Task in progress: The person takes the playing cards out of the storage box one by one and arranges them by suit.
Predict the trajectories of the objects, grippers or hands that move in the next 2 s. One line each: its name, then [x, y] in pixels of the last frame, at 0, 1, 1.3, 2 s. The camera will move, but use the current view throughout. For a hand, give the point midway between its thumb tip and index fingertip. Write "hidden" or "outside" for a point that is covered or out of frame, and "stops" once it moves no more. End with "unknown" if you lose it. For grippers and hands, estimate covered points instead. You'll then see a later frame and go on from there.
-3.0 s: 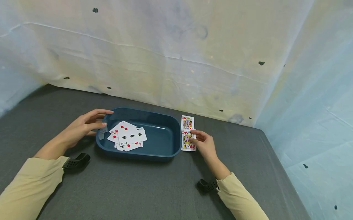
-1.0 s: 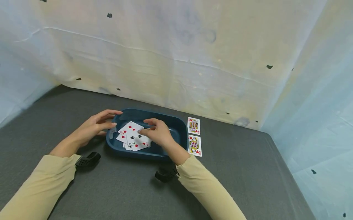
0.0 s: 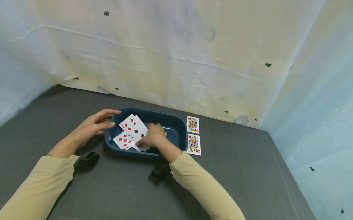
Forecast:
three of spades card: [139, 133] [127, 135] stops
right hand: [138, 137] [131, 132] [130, 141] [132, 138]

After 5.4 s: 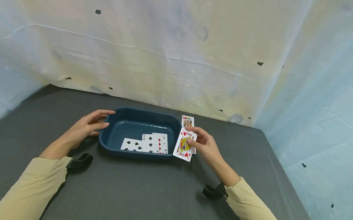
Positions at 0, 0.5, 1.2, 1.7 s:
jack of hearts card: [185, 144] [192, 166] [189, 170] [189, 170]
right hand: [184, 135] [190, 157] [188, 164] [177, 132]

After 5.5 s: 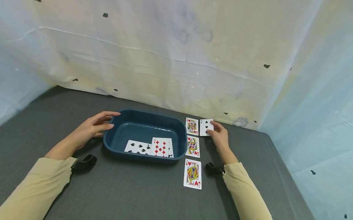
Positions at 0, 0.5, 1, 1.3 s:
right hand: [207, 126] [206, 132] [199, 116] [184, 111]

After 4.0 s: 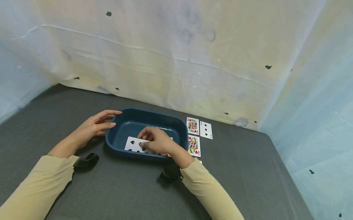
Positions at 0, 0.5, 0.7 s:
eight of spades card: [139, 145] [146, 131] [156, 129]
right hand: [137, 142] [147, 126] [156, 125]

